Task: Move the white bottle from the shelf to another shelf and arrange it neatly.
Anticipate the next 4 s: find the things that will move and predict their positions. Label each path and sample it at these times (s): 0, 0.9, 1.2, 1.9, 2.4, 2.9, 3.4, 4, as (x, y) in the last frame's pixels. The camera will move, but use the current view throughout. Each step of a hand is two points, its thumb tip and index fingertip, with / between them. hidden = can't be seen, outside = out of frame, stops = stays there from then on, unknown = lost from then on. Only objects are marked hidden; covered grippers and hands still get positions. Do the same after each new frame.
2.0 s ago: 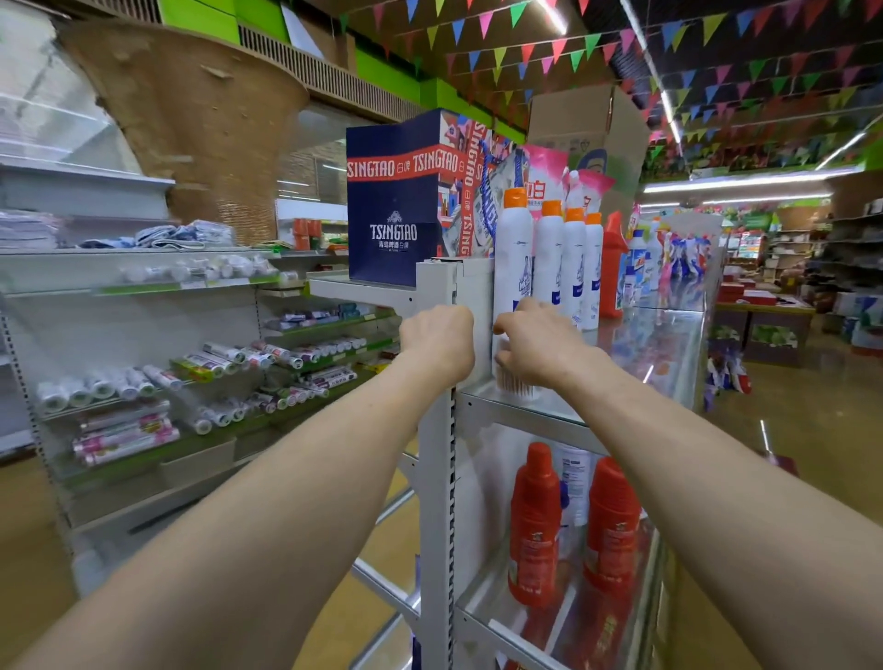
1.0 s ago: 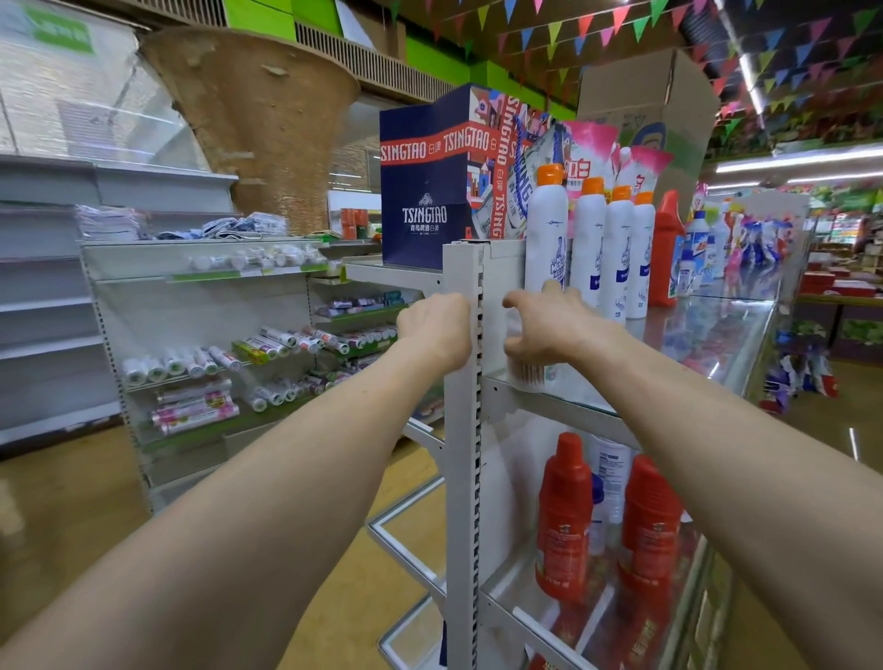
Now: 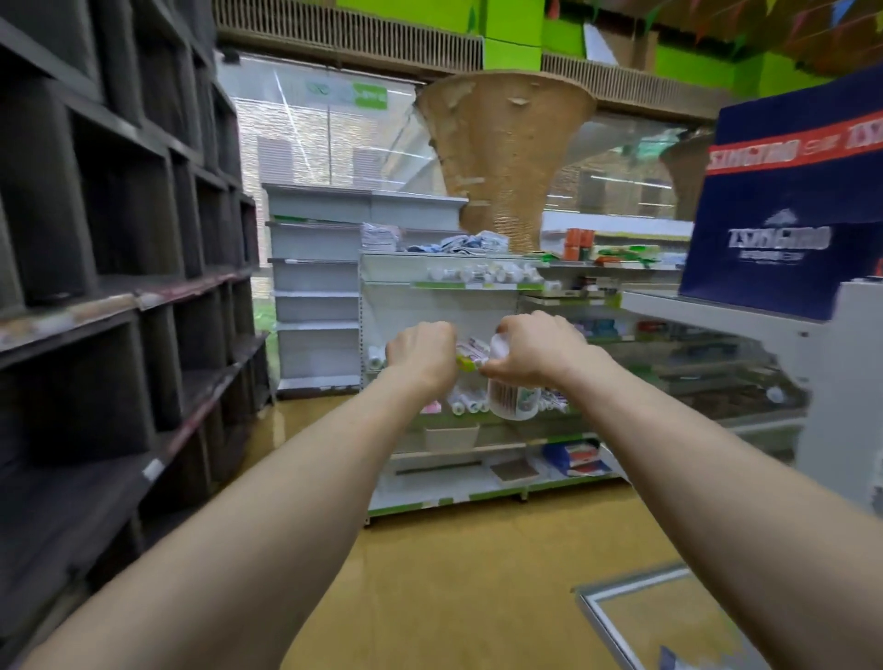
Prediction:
small white cotton swab jar: (513, 383) (407, 323) (406, 312) (400, 298) (384, 280) (380, 276) (391, 269) (393, 270)
left hand: (436, 352)/(445, 349) (397, 332)/(394, 323) (407, 319)/(403, 317) (401, 302)/(400, 296) (391, 282)/(389, 279) (387, 279)/(384, 276) (396, 273)/(395, 271) (396, 274)/(394, 273)
right hand: (476, 362)/(500, 335) (384, 306)/(407, 300) (391, 297)/(406, 295) (395, 288)/(395, 280) (380, 271)/(384, 268) (385, 274)/(384, 267) (394, 268)/(394, 261) (395, 269)/(393, 260)

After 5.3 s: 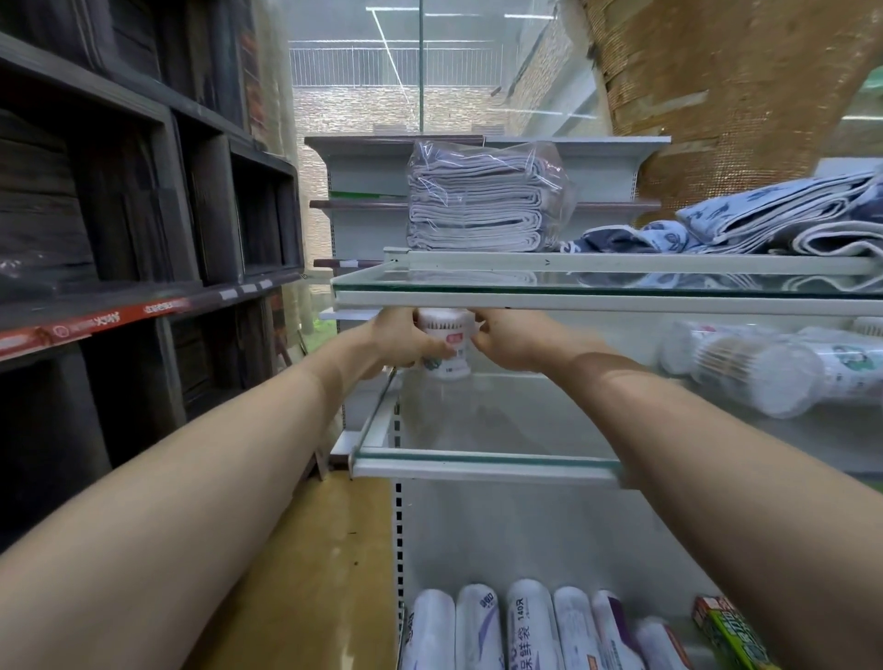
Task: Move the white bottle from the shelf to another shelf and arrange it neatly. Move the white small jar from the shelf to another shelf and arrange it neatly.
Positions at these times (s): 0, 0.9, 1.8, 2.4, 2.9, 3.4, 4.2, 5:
small white cotton swab jar: (446, 343) (429, 338) (421, 333) stops
small white cotton swab jar: (807, 376) (807, 376) (807, 376) (807, 376) (807, 376) (746, 362) (750, 384) (680, 386)
left hand: (453, 354)/(446, 335) (438, 355)/(429, 341) (407, 344)/(390, 349) (583, 364)/(570, 367) (693, 370)/(677, 373) (658, 368)/(643, 369) (693, 400)/(658, 355) (686, 434)/(655, 379)
right hand: (471, 329)/(458, 317) (434, 342)/(442, 324) (455, 330)/(446, 308) (602, 370)/(594, 371) (808, 383)/(801, 393) (743, 381)/(767, 333) (802, 357)/(782, 336) (725, 328)/(696, 365)

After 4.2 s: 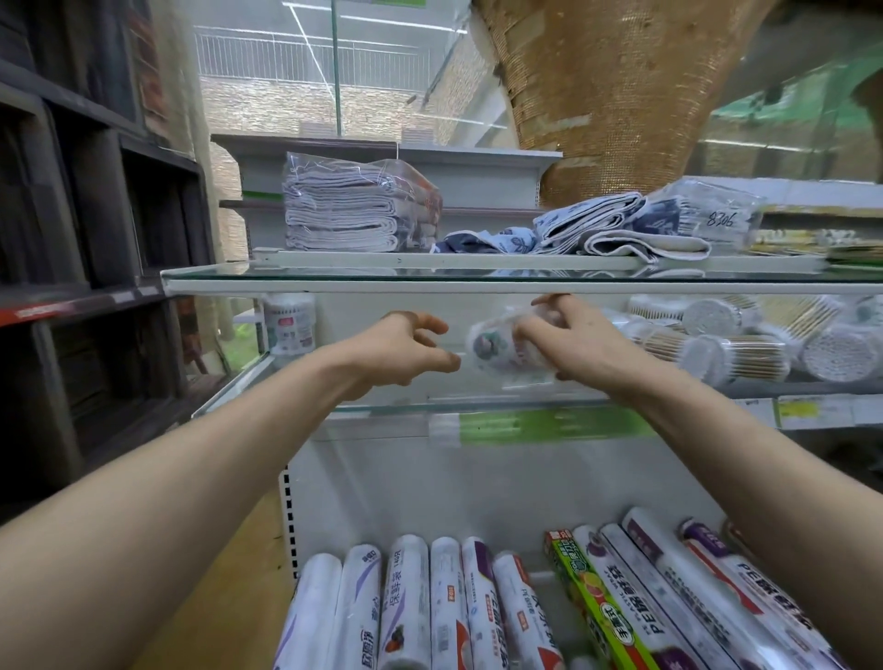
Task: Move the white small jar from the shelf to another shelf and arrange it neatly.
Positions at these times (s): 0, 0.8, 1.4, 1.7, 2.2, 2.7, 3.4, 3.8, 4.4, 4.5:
small white cotton swab jar: (508, 345) (447, 347) (405, 333) (384, 329) (364, 329) (342, 329) (338, 328) stops
left hand: (461, 357)/(452, 328) (436, 376)/(433, 343) (410, 364)/(392, 348) (396, 362)/(380, 334) (370, 371)/(356, 351) (343, 362)/(325, 362) (316, 350)/(304, 346) (317, 350)/(314, 346) (450, 339)/(453, 346) (475, 340)/(478, 347)
right hand: (515, 322)/(521, 310) (453, 302)/(456, 331) (383, 340)/(429, 304) (368, 343)/(385, 325) (357, 352)/(355, 339) (329, 353)/(339, 347) (332, 342)/(338, 337) (338, 345)/(340, 335) (481, 337)/(476, 334) (508, 339)/(503, 338)

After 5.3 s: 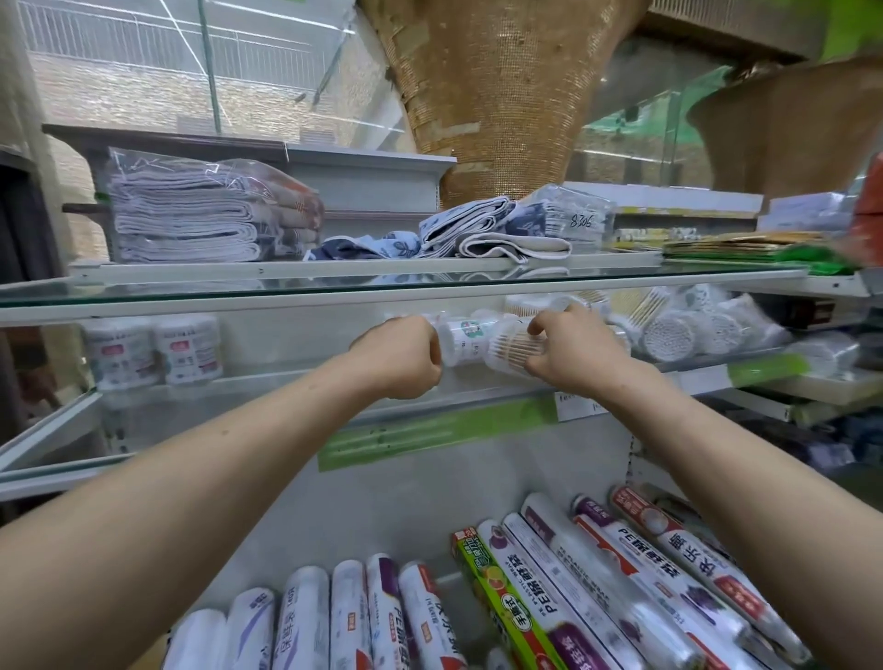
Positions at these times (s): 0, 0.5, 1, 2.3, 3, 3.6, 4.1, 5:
small white cotton swab jar: (521, 347) (507, 340) (432, 346) (261, 372) (261, 366) (260, 352) (254, 347) (248, 343)
left hand: (429, 368)/(437, 371) (422, 370)/(426, 355) (415, 355)/(417, 334) (198, 368)/(209, 367) (223, 409)/(223, 366) (250, 392)/(233, 385) (242, 365)/(219, 361) (238, 365)/(229, 360)
right hand: (535, 351)/(531, 322) (509, 351)/(518, 308) (464, 317)/(450, 351) (202, 405)/(210, 371) (221, 416)/(236, 377) (232, 389)/(249, 367) (238, 374)/(249, 360) (241, 364)/(254, 350)

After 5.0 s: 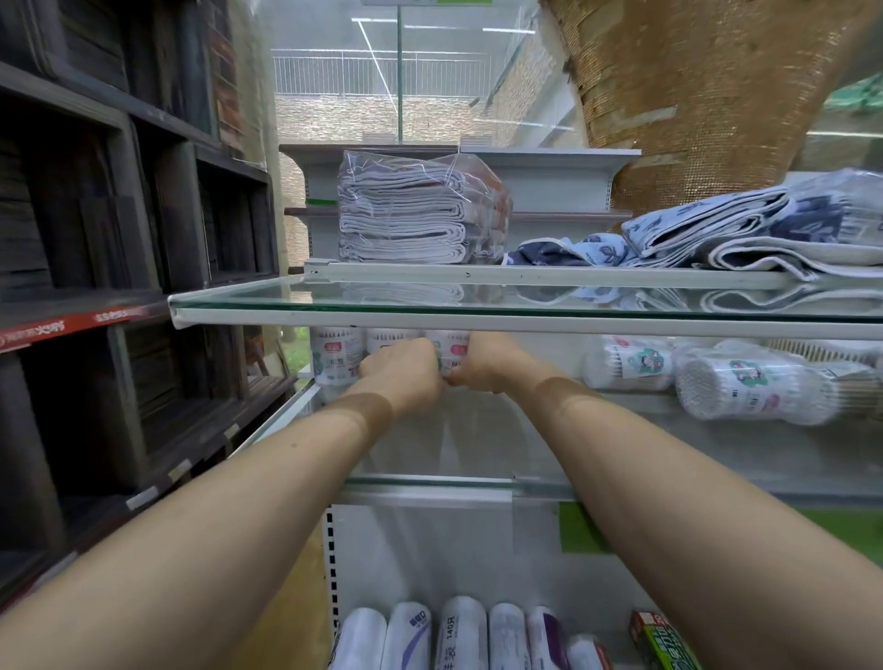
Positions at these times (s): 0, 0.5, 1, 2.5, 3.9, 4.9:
small white cotton swab jar: (629, 363) (629, 363) (615, 362) (501, 386) (416, 380) (321, 363)
left hand: (440, 377)/(430, 369) (508, 381)/(503, 389) (507, 384)/(504, 393) (510, 341)/(504, 352) (405, 408)/(415, 373) (323, 410)/(319, 388)
right hand: (443, 376)/(453, 360) (556, 370)/(534, 341) (619, 356)/(607, 306) (485, 365)/(478, 371) (406, 414)/(400, 387) (317, 390)/(326, 383)

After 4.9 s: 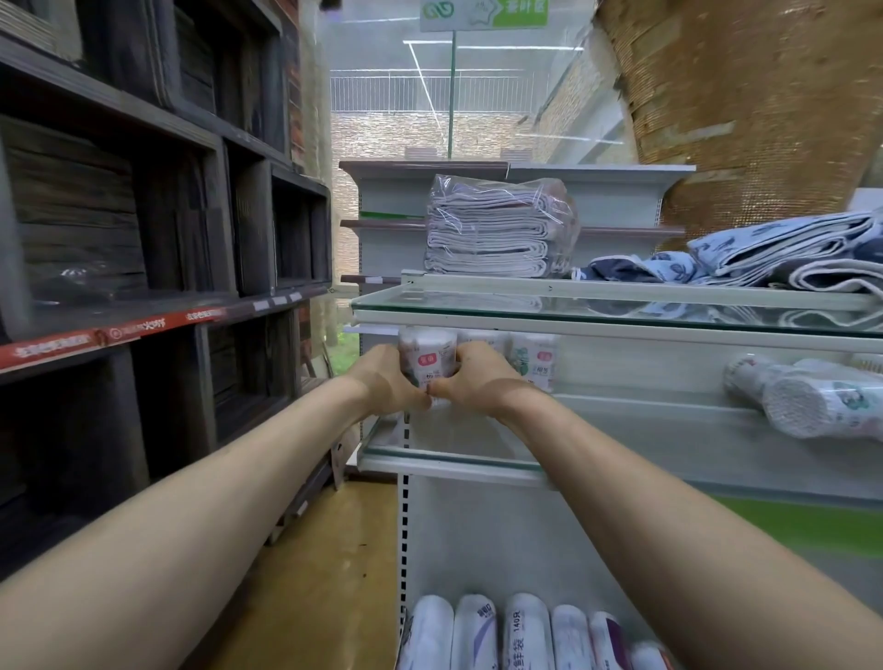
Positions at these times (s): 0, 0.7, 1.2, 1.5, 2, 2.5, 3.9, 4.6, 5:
small white cotton swab jar: (821, 405) (821, 405) (821, 405) (821, 405) (821, 405) (775, 401) (610, 371) (519, 372) (492, 369)
left hand: (432, 402)/(429, 383) (423, 398)/(405, 374) (473, 379)/(468, 384) (578, 386)/(581, 391) (741, 393)/(730, 389) (746, 399)/(729, 375) (656, 410)/(629, 374) (560, 406)/(535, 382) (523, 412)/(501, 390)
right hand: (427, 385)/(431, 380) (430, 378)/(433, 380) (488, 370)/(482, 379) (604, 378)/(594, 386) (775, 390)/(754, 380) (848, 408)/(804, 362) (682, 342)/(665, 366) (524, 378)/(541, 346) (498, 386)/(520, 351)

